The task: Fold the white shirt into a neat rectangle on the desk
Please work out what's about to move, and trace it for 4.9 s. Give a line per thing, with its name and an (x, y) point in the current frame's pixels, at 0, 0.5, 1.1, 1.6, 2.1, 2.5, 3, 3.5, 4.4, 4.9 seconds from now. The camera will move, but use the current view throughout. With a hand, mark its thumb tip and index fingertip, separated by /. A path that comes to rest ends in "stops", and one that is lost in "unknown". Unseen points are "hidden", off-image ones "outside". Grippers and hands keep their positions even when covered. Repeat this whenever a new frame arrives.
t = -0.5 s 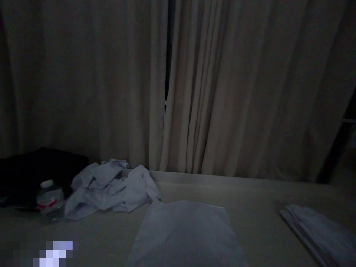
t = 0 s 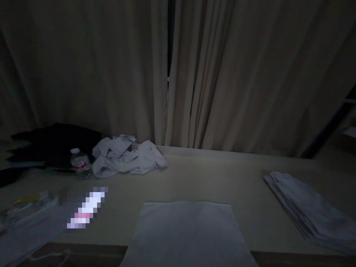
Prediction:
white collared shirt: hidden (188, 240) (189, 226) (188, 228) (187, 231) (187, 231) (189, 230) (190, 231) (195, 229) (197, 227)

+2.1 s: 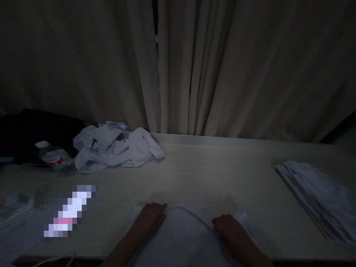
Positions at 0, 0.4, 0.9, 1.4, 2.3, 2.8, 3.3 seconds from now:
white collared shirt: (188, 239) (188, 240) (190, 242) (191, 247) (198, 251) (200, 241) (191, 238)
left hand: (163, 216)/(167, 210) (161, 216)/(165, 210) (163, 224)/(169, 223) (180, 222)/(178, 225) (187, 243)/(196, 218) (188, 211)/(188, 214) (148, 214)/(152, 209)
right hand: (222, 231)/(213, 229) (221, 232)/(211, 222) (213, 215)/(219, 226) (212, 253)/(205, 223) (223, 240)/(203, 227) (224, 209)/(227, 212) (228, 207)/(230, 208)

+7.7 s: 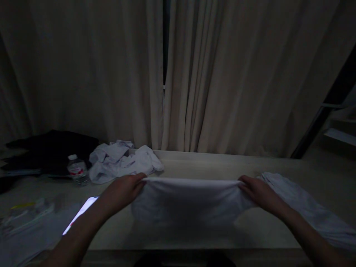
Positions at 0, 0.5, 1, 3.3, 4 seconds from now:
white collared shirt: (192, 202) (188, 211) (186, 219) stops
left hand: (144, 187)/(146, 188) (161, 170)/(161, 167) (140, 235)/(135, 247) outside outside
right hand: (239, 186)/(237, 185) (219, 173)/(217, 167) (233, 226)/(236, 231) outside outside

